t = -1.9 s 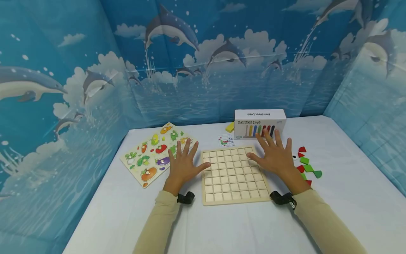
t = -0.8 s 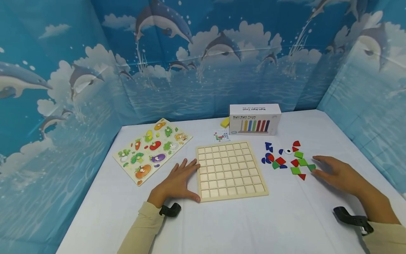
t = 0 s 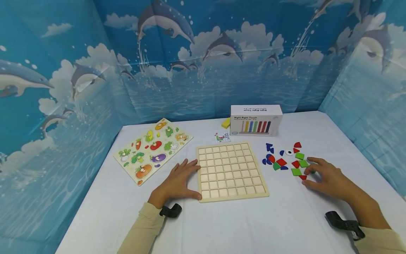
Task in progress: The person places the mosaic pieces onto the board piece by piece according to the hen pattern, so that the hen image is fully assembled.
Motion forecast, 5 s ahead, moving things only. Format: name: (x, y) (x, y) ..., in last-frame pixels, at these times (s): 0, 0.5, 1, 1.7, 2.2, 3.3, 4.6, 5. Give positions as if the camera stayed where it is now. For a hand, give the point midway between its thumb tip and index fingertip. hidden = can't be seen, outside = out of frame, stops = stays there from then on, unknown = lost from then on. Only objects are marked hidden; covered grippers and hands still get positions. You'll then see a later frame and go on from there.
red triangle mosaic piece: (303, 177) (303, 177) (303, 176) (303, 175) (304, 174) (221, 151) (203, 162) (203, 161)
right hand: (309, 180) (310, 180) (310, 180) (311, 179) (311, 176) (229, 152) (211, 162) (211, 162)

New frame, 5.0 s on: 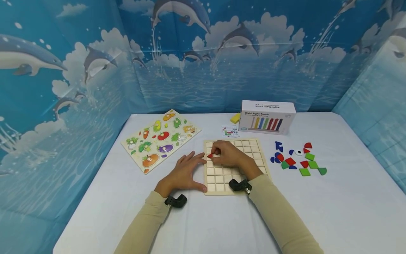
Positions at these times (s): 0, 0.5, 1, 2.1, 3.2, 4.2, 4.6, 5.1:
right hand: (219, 157) (219, 157) (220, 157) (220, 157) (310, 143) (317, 147) stops

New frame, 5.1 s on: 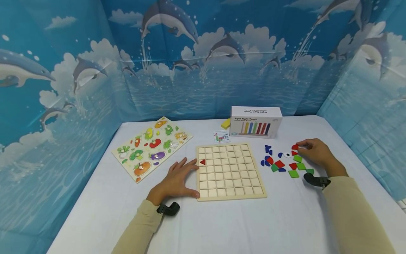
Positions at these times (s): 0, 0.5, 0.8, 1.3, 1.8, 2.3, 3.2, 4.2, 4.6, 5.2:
red quarter-circle mosaic piece: (295, 147) (295, 147) (295, 147) (295, 147) (296, 147) (296, 146) (252, 138) (210, 154) stops
right hand: (304, 149) (304, 149) (304, 149) (305, 149) (305, 148) (305, 147) (260, 139) (219, 155) stops

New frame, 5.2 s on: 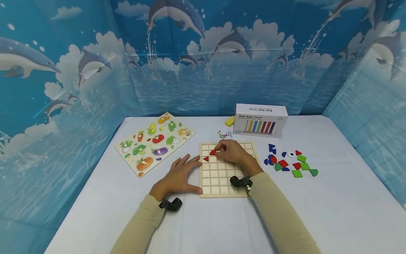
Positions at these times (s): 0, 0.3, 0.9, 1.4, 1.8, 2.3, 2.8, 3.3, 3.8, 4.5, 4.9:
right hand: (222, 153) (222, 153) (221, 152) (221, 152) (222, 152) (221, 153) (221, 153) (238, 148) (295, 151) (299, 157) (300, 155)

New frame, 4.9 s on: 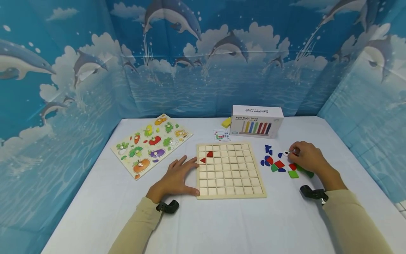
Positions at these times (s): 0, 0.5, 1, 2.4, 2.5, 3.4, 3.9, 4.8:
white round eye mosaic piece: (286, 152) (286, 152) (285, 151) (244, 152) (234, 153) (209, 159) stops
right hand: (295, 156) (294, 154) (293, 155) (251, 153) (242, 154) (217, 160) stops

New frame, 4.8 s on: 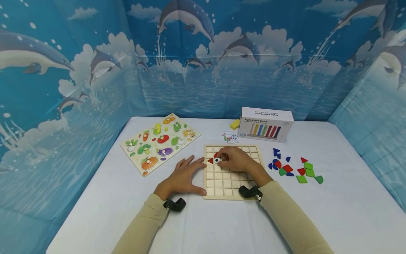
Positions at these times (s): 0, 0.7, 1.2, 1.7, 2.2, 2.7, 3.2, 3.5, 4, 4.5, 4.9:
right hand: (224, 161) (224, 162) (225, 161) (256, 160) (296, 167) (318, 165) (317, 166) stops

